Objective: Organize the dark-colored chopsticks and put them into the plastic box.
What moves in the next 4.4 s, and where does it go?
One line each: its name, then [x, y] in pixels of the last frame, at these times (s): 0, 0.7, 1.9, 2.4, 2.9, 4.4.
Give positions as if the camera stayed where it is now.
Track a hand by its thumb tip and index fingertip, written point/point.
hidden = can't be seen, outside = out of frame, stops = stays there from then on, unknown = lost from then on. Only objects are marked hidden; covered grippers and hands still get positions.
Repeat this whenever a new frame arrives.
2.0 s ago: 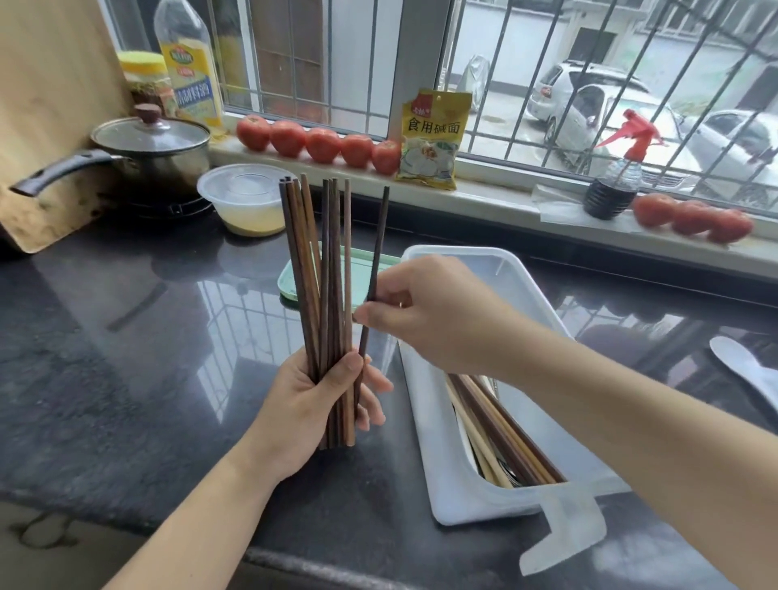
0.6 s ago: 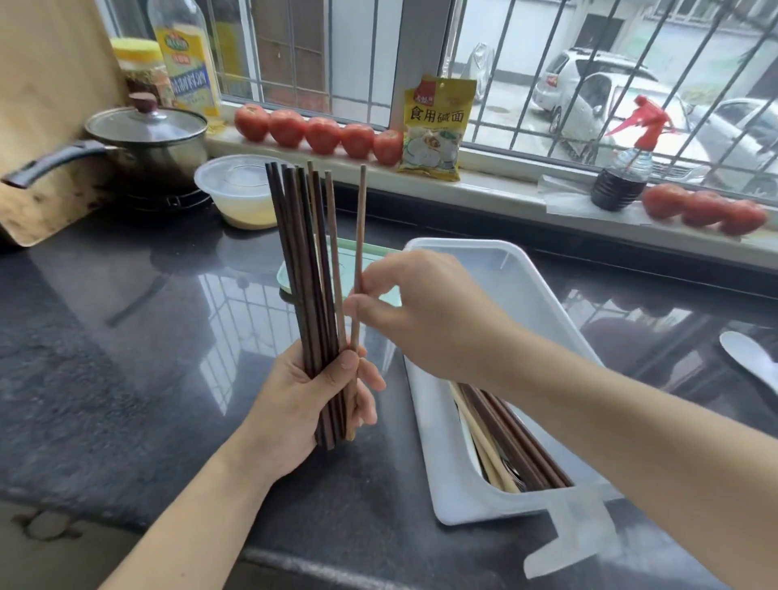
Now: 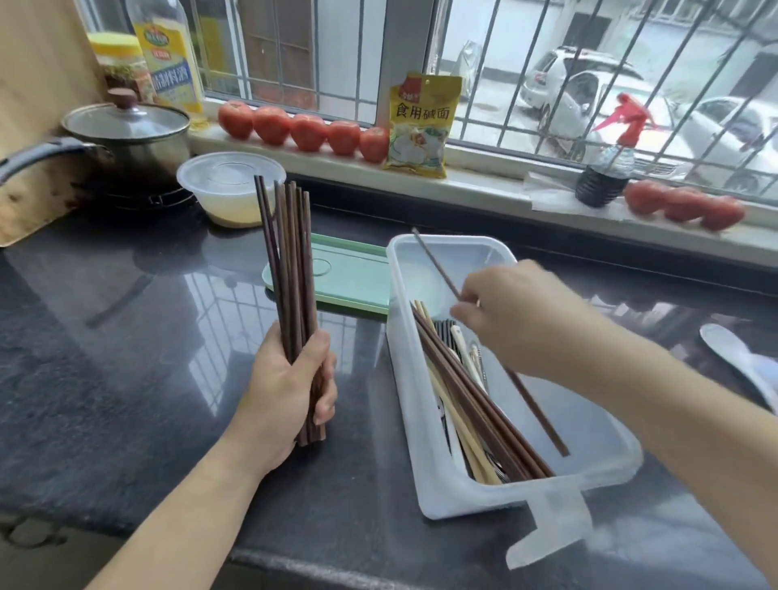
bundle of dark wooden chopsticks: [295, 310] [310, 310] [305, 304] [303, 302] [299, 312] [316, 309]
dark wooden chopstick: hidden [337, 296] [331, 292] [456, 192] [491, 405] hidden
left hand: [324, 331]/[315, 341] [352, 356]/[344, 355] [350, 347]/[354, 339] [343, 346]/[351, 340] [324, 342]/[312, 345] [346, 340]/[351, 346]
right hand: [449, 305]/[470, 321] [333, 294]/[342, 311] [418, 272]/[416, 287] [456, 160]/[441, 185] [452, 337]/[473, 348] [397, 277]/[389, 282]

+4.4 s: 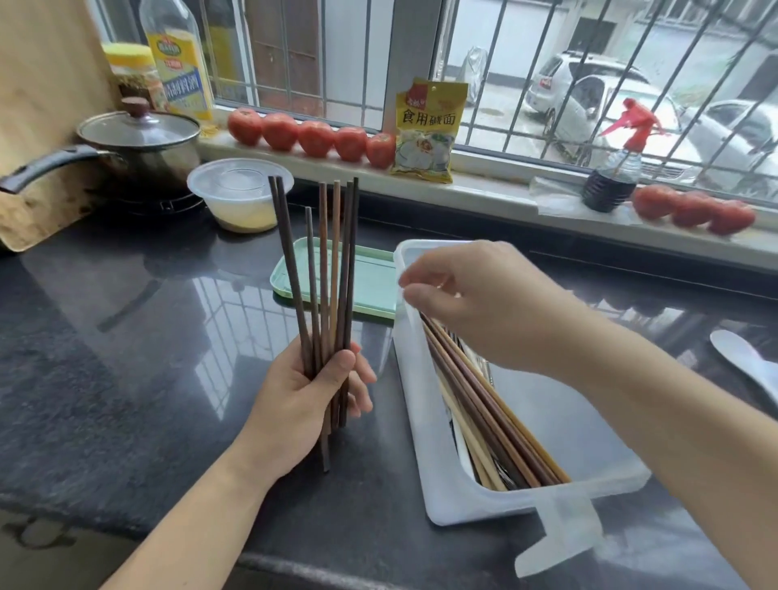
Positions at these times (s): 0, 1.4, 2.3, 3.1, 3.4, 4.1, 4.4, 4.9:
bundle of dark wooden chopsticks: [325, 314] [342, 309] [323, 291] [313, 293] [314, 294] [341, 318] [316, 295] [308, 293]
light brown wooden chopstick: hidden hidden [334, 279] [536, 162] [505, 356] [484, 424] stops
reddish brown wooden chopstick: hidden hidden hidden [329, 281] [330, 282] [371, 287] [562, 151] hidden
left hand: [354, 345]/[359, 350] [362, 358]/[379, 354] [343, 338]/[343, 358] [329, 335]/[348, 342] [329, 338]/[350, 330] [355, 352]/[381, 359] [335, 337]/[355, 323] [327, 330]/[341, 337]
right hand: [405, 282]/[396, 287] [385, 285]/[375, 278] [464, 293]/[467, 310] [551, 134]/[529, 153] [467, 300]/[480, 328] [348, 313]/[339, 318] [583, 91]/[561, 117] [459, 316]/[466, 327]

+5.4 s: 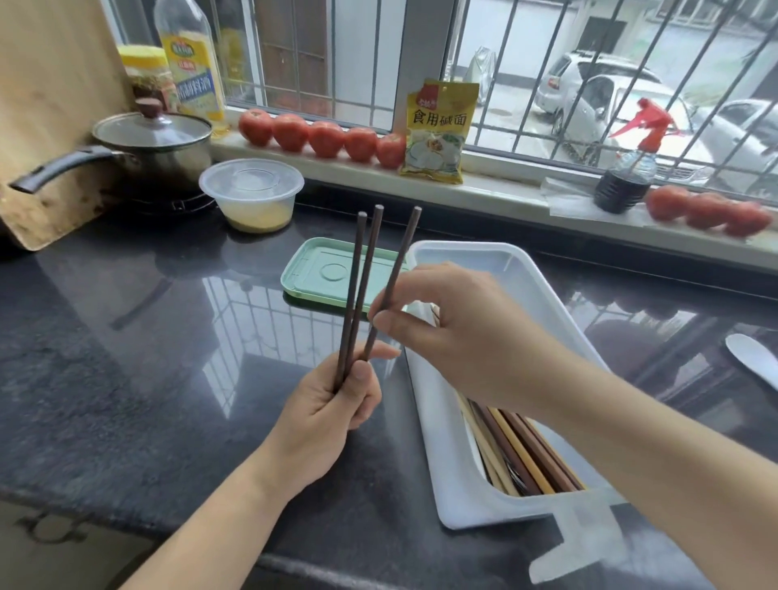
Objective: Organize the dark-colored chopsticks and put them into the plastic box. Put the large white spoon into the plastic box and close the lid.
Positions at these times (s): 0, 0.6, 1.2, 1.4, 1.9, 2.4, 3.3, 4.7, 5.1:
bundle of dark wooden chopsticks: [355, 316] [302, 284] [379, 326] [367, 307] [325, 286] [368, 199] [497, 392] stops
dark wooden chopstick: [387, 298] [537, 357] hidden hidden hidden hidden hidden hidden hidden
dark wooden chopstick: hidden [309, 278] [404, 317] [448, 259] [512, 399] hidden hidden hidden hidden
white plastic rice spoon: hidden hidden hidden hidden outside outside outside [738, 381] [679, 376]
left hand: [364, 357]/[393, 350] [319, 325]/[339, 328] [372, 364]/[389, 383] [361, 356]/[389, 345] [331, 341]/[356, 351] [382, 279]/[394, 309] [415, 274]/[431, 279] [763, 423]/[769, 424] [717, 405]/[720, 420]
right hand: [377, 310]/[370, 319] [498, 298]/[505, 314] [377, 332]/[362, 331] [419, 272]/[411, 290] [469, 341]/[491, 349] [492, 265]/[472, 273] [491, 307]/[509, 335] [763, 438]/[761, 460] outside

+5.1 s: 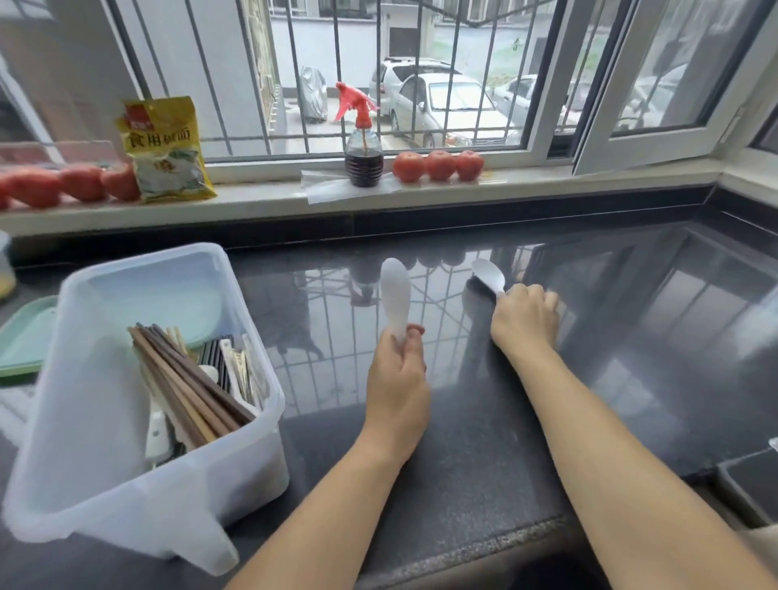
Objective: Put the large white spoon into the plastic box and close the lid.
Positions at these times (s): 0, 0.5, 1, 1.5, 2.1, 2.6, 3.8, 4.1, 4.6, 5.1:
green plastic lid: [27, 337] [27, 337] [27, 337] [27, 337] [27, 337] [74, 329] [168, 149] [291, 150] [232, 152] [147, 288]
large white plastic spoon: [496, 285] [372, 305] [120, 345] [135, 353] [135, 353] [135, 353] [135, 353] [167, 353] [158, 360] hidden
white plastic rice spoon: [396, 310] outside outside [27, 261] [126, 238] [109, 458] stops
left hand: [409, 325]/[423, 336] [11, 53]/[140, 150] outside outside/[21, 305] outside [31, 359]/[18, 338] outside [177, 309]/[228, 311] [127, 342]/[133, 359] outside/[13, 285]
right hand: [505, 298]/[517, 299] [228, 197]/[229, 248] [162, 342]/[179, 358] [69, 199]/[51, 214] [139, 229]/[97, 219] [136, 392]/[105, 413] [265, 149]/[256, 155] [340, 187]/[342, 179] [304, 179]/[301, 163] [214, 301]/[130, 280]

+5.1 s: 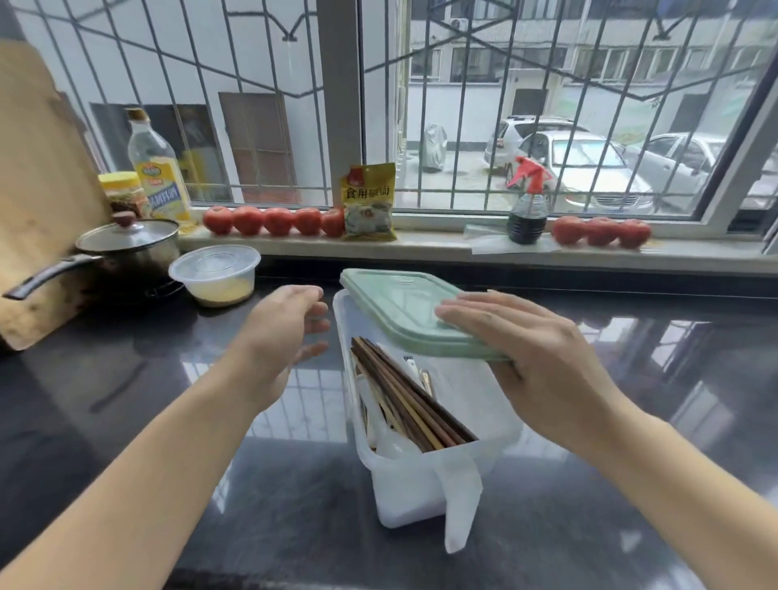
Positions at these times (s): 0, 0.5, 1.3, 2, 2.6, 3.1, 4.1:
translucent plastic box with handle: [423, 416] [423, 416] [463, 384] [471, 379] [573, 337] outside outside
green plastic lid: [425, 314] [411, 359] [469, 319] [483, 320] [585, 288] outside outside
left hand: [316, 293]/[330, 296] [363, 308]/[349, 275] [380, 305]/[365, 294] [466, 306]/[448, 278] [575, 287]/[546, 262] outside outside/[727, 318]
right hand: [484, 332]/[443, 309] [451, 434]/[410, 381] [623, 358]/[547, 335] [513, 316]/[522, 289] [592, 279]/[592, 260] outside outside

